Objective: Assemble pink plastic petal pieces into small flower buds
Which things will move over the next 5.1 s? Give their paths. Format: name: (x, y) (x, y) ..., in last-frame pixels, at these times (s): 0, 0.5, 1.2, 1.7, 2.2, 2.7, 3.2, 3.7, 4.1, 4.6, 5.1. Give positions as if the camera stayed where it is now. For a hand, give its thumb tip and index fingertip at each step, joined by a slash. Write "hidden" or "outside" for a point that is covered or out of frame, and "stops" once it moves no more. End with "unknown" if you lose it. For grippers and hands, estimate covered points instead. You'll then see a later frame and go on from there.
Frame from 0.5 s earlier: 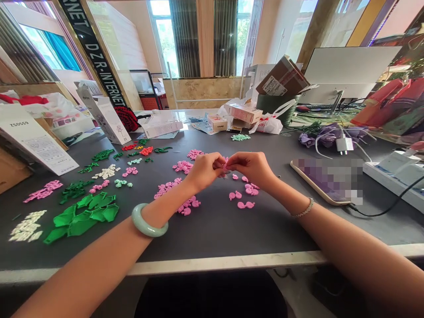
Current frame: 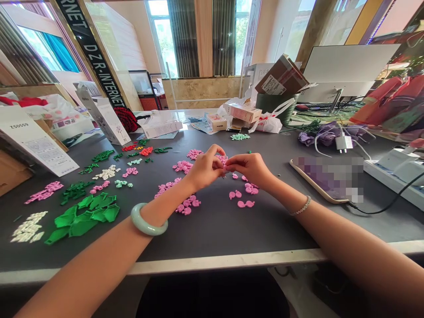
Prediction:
left hand: (227, 171)/(223, 159) (227, 171)/(222, 157) (231, 161)/(223, 159) (230, 163)/(223, 158) (229, 160)/(220, 155) (230, 154)/(218, 155) stops
right hand: (228, 167)/(226, 168) (226, 167)/(226, 171) (225, 165)/(222, 166) (221, 165)/(221, 169) (217, 169)/(217, 166) (221, 169)/(221, 171) (223, 165)/(224, 167) stops

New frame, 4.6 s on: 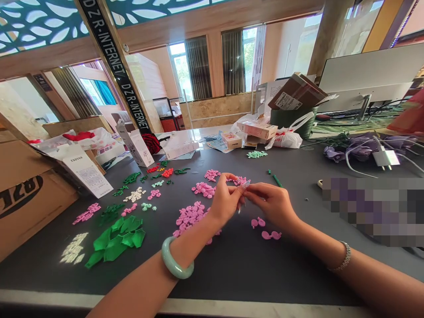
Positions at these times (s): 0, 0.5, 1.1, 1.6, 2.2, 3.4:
left hand: (250, 182)/(236, 182) (249, 181)/(236, 181) (251, 181)/(239, 182) (244, 178)/(238, 180) (240, 183)/(236, 180) (239, 186)/(239, 182)

